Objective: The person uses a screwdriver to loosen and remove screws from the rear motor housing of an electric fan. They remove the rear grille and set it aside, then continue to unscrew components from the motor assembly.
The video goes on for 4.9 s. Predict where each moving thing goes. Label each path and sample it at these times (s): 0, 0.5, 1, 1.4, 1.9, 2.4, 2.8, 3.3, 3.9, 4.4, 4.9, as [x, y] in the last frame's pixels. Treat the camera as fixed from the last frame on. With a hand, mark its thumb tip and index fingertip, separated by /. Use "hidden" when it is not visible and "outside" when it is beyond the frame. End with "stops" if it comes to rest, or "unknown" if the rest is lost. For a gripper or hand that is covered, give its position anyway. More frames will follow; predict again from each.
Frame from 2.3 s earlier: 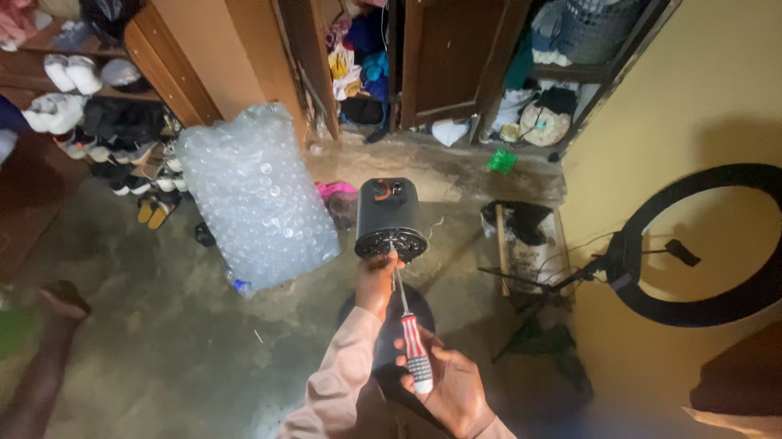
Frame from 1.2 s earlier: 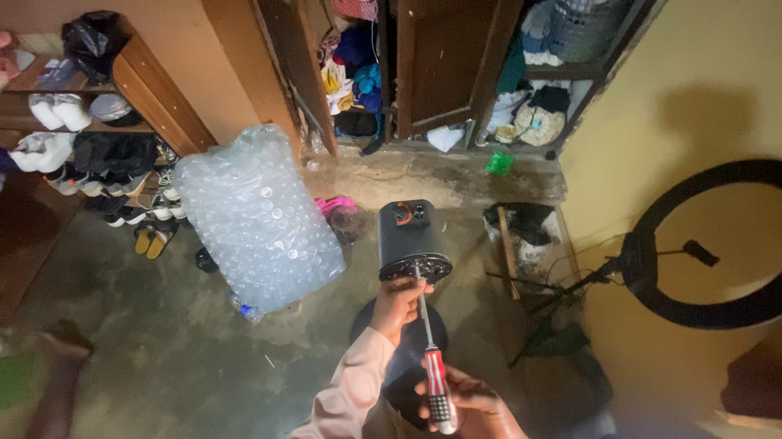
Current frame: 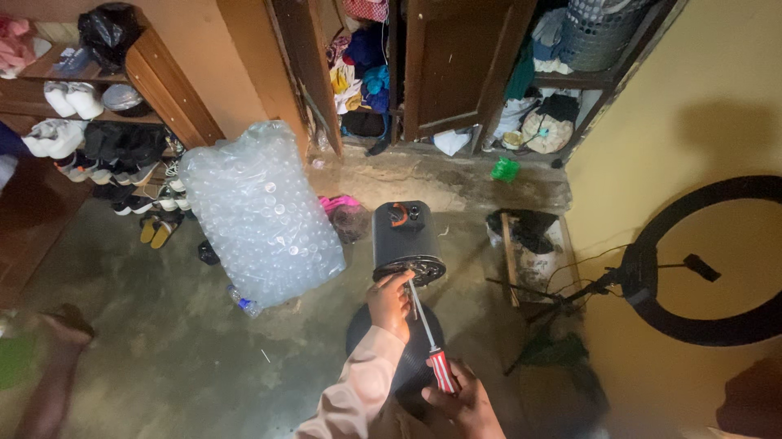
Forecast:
screwdriver with red and white striped handle: [440, 363] [450, 365] [460, 367] [454, 374] [448, 380] [446, 376] [444, 379] [445, 381] [442, 355] stops
left hand: [410, 274]/[405, 274] [391, 279]/[392, 287] [392, 318]/[395, 330] [424, 306]/[437, 306] [419, 308]/[425, 300] [414, 304]/[424, 299] [413, 306]/[423, 302] [412, 309]/[422, 303] [406, 287]/[413, 305] [414, 304]/[408, 307] [427, 298]/[425, 310]
right hand: [426, 393]/[430, 364] [441, 399]/[440, 371] [447, 396]/[452, 368] [446, 399]/[443, 380] [443, 403]/[439, 382] [440, 400]/[435, 381] [440, 404]/[434, 382] [443, 399]/[432, 383] [450, 362]/[427, 354] [437, 363]/[443, 354] [446, 363]/[446, 347]

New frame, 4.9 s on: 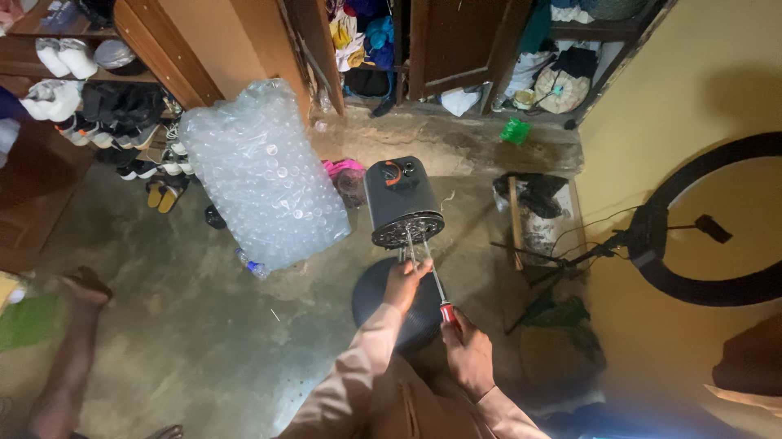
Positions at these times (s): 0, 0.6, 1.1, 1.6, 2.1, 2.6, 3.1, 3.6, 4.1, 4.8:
screwdriver with red and white striped handle: [447, 313] [448, 317] [456, 317] [451, 317] [451, 316] [450, 316] [454, 314] [462, 313] stops
left hand: [430, 262]/[427, 274] [441, 262]/[438, 269] [416, 245]/[409, 251] [420, 245]/[415, 248] [421, 244]/[416, 247] [424, 242]/[419, 248] [427, 241]/[424, 243] [426, 240]/[431, 242] [426, 239]/[431, 241] [421, 246]/[429, 245]
right hand: [447, 326]/[448, 310] [458, 326]/[438, 315] [452, 331]/[463, 311] [449, 333]/[456, 314] [465, 328]/[450, 319] [467, 327]/[445, 318] [471, 324]/[455, 309] [457, 335]/[468, 309] [464, 333]/[470, 310] [464, 338]/[464, 319]

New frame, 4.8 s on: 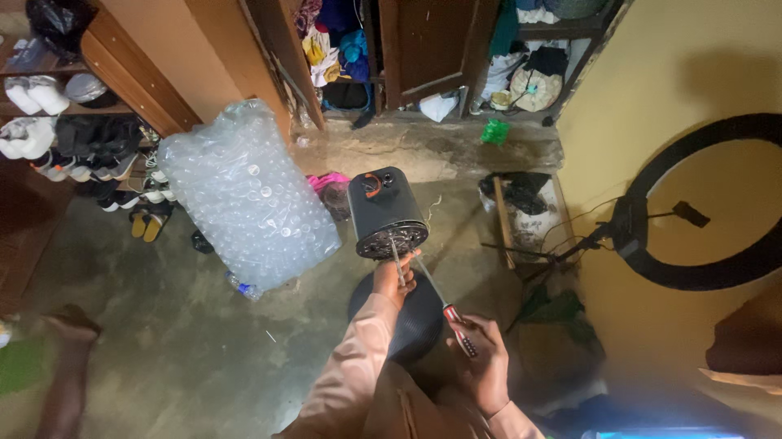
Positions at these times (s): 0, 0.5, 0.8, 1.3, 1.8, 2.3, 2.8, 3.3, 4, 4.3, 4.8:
screwdriver with red and white striped handle: [452, 316] [448, 321] [451, 325] [453, 323] [448, 322] [443, 327] [445, 326] [442, 328] [449, 328] [455, 331] [455, 339]
right hand: [456, 341]/[455, 323] [445, 333]/[455, 317] [450, 338]/[455, 325] [451, 336]/[456, 320] [458, 330]/[449, 318] [460, 336]/[438, 334] [455, 334]/[442, 327] [448, 333]/[440, 337] [446, 344]/[453, 324] [454, 343]/[460, 324] [452, 356]/[460, 336]

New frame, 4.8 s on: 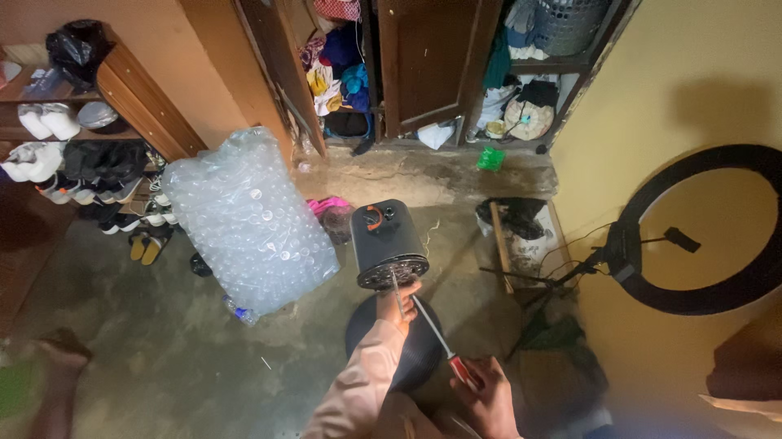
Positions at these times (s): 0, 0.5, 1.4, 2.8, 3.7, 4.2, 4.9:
screwdriver with red and white striped handle: [457, 365] [453, 355] [419, 369] [417, 373] [417, 369] [411, 368] [405, 367]
left hand: [418, 286]/[410, 285] [405, 302]/[407, 308] [375, 312]/[380, 312] [383, 309]/[384, 307] [384, 305]/[387, 302] [379, 302]/[382, 300] [357, 294]/[361, 302]
right hand: [454, 382]/[462, 362] [451, 371]/[457, 356] [424, 382]/[417, 374] [424, 376]/[411, 379] [425, 376]/[412, 373] [419, 373]/[404, 373] [415, 369]/[398, 371]

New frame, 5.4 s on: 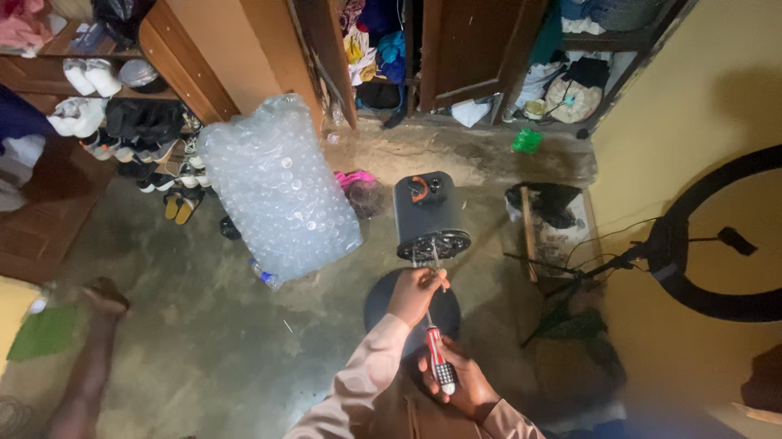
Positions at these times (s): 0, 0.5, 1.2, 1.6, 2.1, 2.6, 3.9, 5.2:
screwdriver with red and white striped handle: [434, 339] [443, 336] [412, 339] [418, 341] [411, 340] [411, 338] [418, 336] [426, 335]
left hand: [445, 274]/[445, 286] [436, 279]/[441, 289] [410, 278]/[412, 290] [411, 280]/[415, 286] [412, 278]/[417, 286] [411, 276]/[415, 279] stops
right hand: [442, 342]/[428, 344] [438, 349]/[445, 341] [420, 355]/[404, 342] [409, 365]/[417, 334] [408, 371]/[401, 355] [413, 372]/[404, 357] [416, 372]/[413, 360] [415, 356]/[420, 351]

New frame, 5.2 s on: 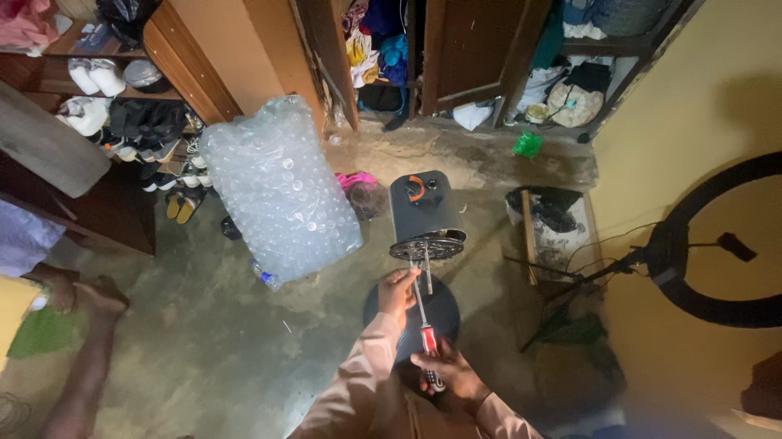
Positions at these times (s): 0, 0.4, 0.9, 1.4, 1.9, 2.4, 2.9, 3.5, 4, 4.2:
screwdriver with red and white striped handle: [428, 338] [415, 342] [419, 340] [426, 338] [437, 338] [440, 340] [447, 347] [467, 354] [468, 355] [467, 349]
left hand: [415, 273]/[420, 279] [410, 271]/[419, 277] [406, 267]/[413, 268] [406, 265]/[407, 266] [403, 267]/[407, 268] [405, 267]/[406, 270] [405, 266]/[406, 273] [405, 269]/[403, 269] [405, 266]/[405, 269] [397, 268]/[400, 271]
right hand: [416, 358]/[421, 354] [417, 369]/[407, 351] [421, 369]/[415, 347] [433, 348]/[420, 339] [429, 356]/[444, 334] [435, 356]/[447, 333] [448, 365]/[453, 343] [466, 372]/[467, 354] [467, 371]/[466, 354] [465, 366]/[466, 347]

